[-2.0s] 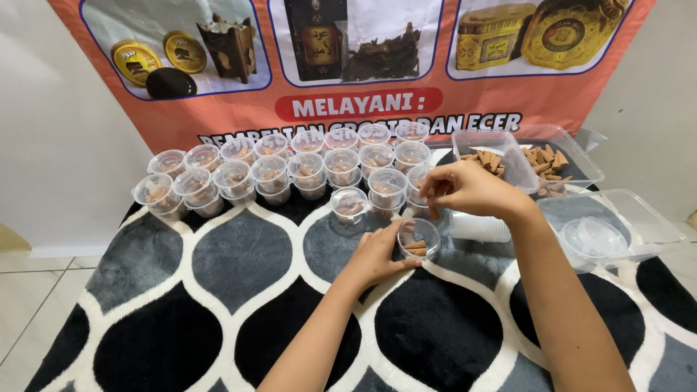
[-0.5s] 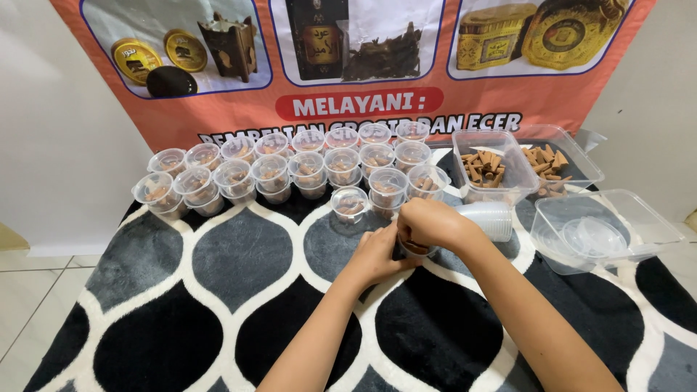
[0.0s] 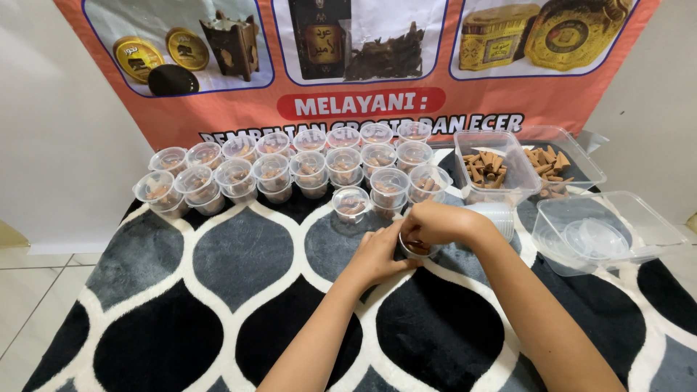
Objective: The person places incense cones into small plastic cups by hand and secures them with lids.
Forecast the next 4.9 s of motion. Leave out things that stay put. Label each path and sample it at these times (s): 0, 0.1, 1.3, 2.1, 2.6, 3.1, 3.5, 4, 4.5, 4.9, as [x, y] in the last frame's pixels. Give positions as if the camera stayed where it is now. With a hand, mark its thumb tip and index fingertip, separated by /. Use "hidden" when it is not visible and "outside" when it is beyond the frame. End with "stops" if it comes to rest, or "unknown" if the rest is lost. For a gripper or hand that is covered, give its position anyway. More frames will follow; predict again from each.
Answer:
brown incense cone: hidden hidden hidden hidden hidden hidden hidden [484, 181] [473, 169] [449, 199]
right hand: [412, 241]/[409, 245] [411, 241]/[408, 245] [500, 176]/[493, 177] [499, 178]/[493, 181] [497, 175]/[492, 180] [497, 175]/[491, 180] [498, 175]/[491, 174] [493, 173]/[486, 171] [485, 165]/[476, 163] [456, 192]/[448, 190]

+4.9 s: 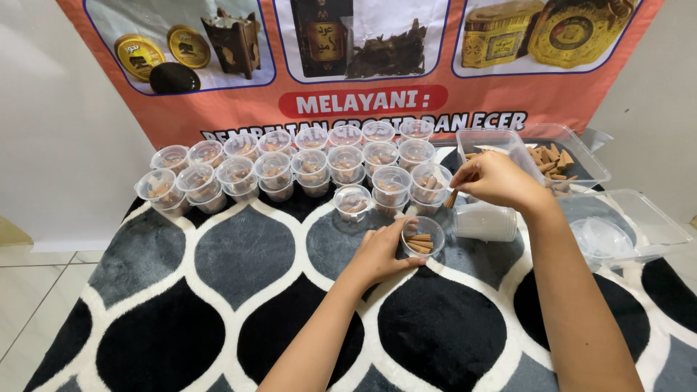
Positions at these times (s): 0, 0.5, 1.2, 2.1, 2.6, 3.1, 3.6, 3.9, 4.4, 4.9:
brown incense cone: [452, 198] [436, 229] [425, 239] [418, 229] hidden hidden hidden hidden hidden hidden
right hand: [459, 191]/[451, 189] [440, 217]/[432, 219] [432, 231]/[426, 234] [426, 232]/[419, 237] [424, 238]/[419, 241] [453, 187]/[456, 191] [481, 174]/[477, 180] [476, 165]/[479, 183] [469, 166]/[478, 191] [473, 172]/[479, 188]

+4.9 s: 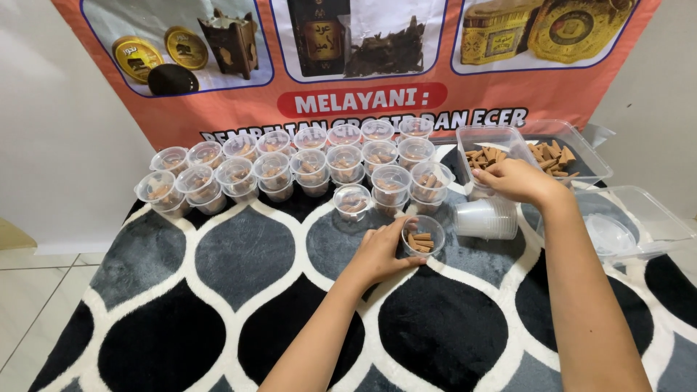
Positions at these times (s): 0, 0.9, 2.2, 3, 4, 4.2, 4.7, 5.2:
round clear plastic lid: hidden hidden hidden hidden [596, 232] [602, 202] [454, 209] [419, 227]
brown incense cone: hidden [478, 167] [421, 236] [417, 236] hidden hidden hidden hidden
right hand: [474, 171]/[480, 188] [475, 176]/[471, 176] [420, 222]/[423, 229] [445, 207]/[456, 219] [611, 219]/[603, 221] [624, 192]/[624, 193] [469, 190]/[463, 193] [431, 218]/[433, 220]

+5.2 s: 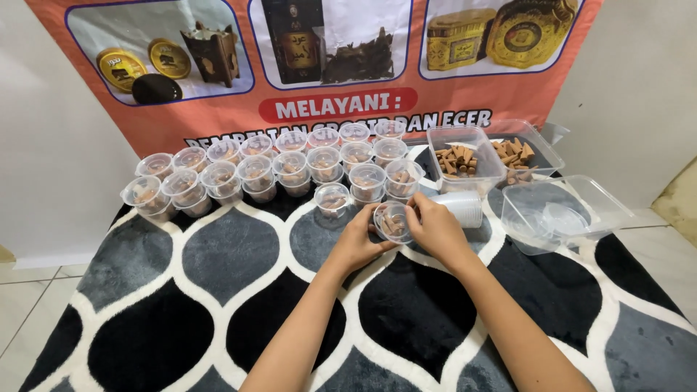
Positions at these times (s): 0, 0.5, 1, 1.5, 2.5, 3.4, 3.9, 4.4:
left hand: [402, 245]/[389, 205] [397, 239]/[388, 197] [383, 205]/[389, 197] [382, 205]/[399, 201] [388, 203]/[387, 207] [383, 203]/[379, 207] [374, 201]/[374, 202] [387, 201]/[392, 204]
right hand: [406, 211]/[408, 212] [402, 206]/[406, 209] [405, 206]/[410, 209] [398, 203]/[392, 212] [394, 203]/[387, 207] [413, 200]/[395, 211] [406, 204]/[393, 210] [398, 199]/[383, 211]

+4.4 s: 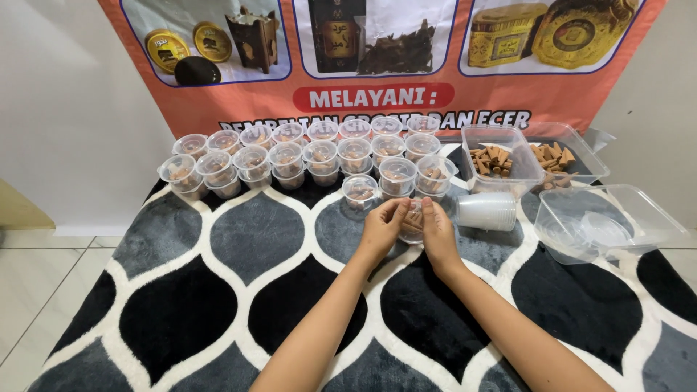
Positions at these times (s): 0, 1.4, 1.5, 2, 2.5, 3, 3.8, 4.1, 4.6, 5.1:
small clear plastic cup: [413, 223] [418, 221] [421, 220] [425, 213] [404, 212] [411, 221] [413, 222] [412, 222] [426, 212] [407, 214]
round clear plastic lid: [413, 217] [418, 215] [421, 213] [425, 207] [403, 208] [411, 215] [413, 216] [412, 215] [426, 206] [406, 209]
left hand: [412, 196]/[416, 200] [412, 197]/[413, 201] [417, 200]/[414, 202] [419, 204]/[412, 201] [394, 193]/[388, 190] [409, 198]/[407, 197] [414, 199]/[412, 198] [411, 199]/[409, 199] [427, 210]/[409, 200] [392, 192]/[400, 193]
right hand: [424, 195]/[407, 206] [435, 194]/[413, 207] [442, 196]/[421, 201] [452, 197]/[434, 194] [426, 207]/[418, 207] [417, 197]/[413, 200] [417, 197]/[410, 199] [419, 199]/[408, 199] [451, 202]/[437, 199] [426, 200]/[424, 204]

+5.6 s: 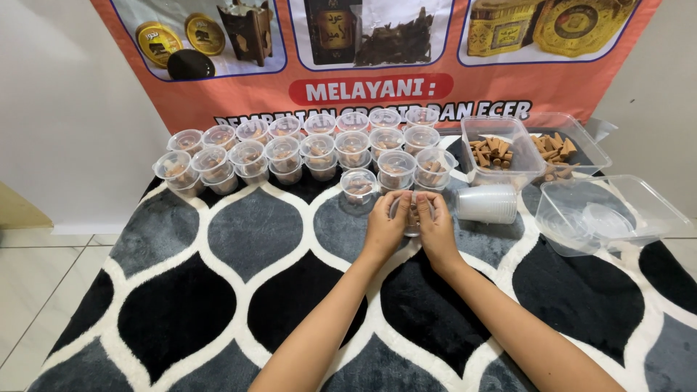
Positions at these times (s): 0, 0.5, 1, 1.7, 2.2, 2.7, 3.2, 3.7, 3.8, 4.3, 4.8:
small clear plastic cup: [412, 218] [411, 219] [413, 217] [407, 216] [379, 205] [358, 193] [357, 182] stops
round clear plastic lid: [412, 210] [411, 211] [413, 212] [408, 213] [379, 198] [359, 185] [358, 175] stops
left hand: [410, 192]/[412, 191] [412, 192]/[412, 195] [422, 201]/[415, 197] [407, 241]/[399, 195] [385, 225]/[371, 197] [366, 213]/[350, 188] [366, 199]/[343, 173] [366, 198]/[341, 170] [366, 196]/[340, 168] [367, 195]/[337, 165] [368, 194]/[337, 163]
right hand: [417, 194]/[411, 194] [418, 193]/[413, 197] [425, 193]/[415, 202] [420, 193]/[409, 206] [423, 193]/[407, 205] [423, 194]/[405, 208] stops

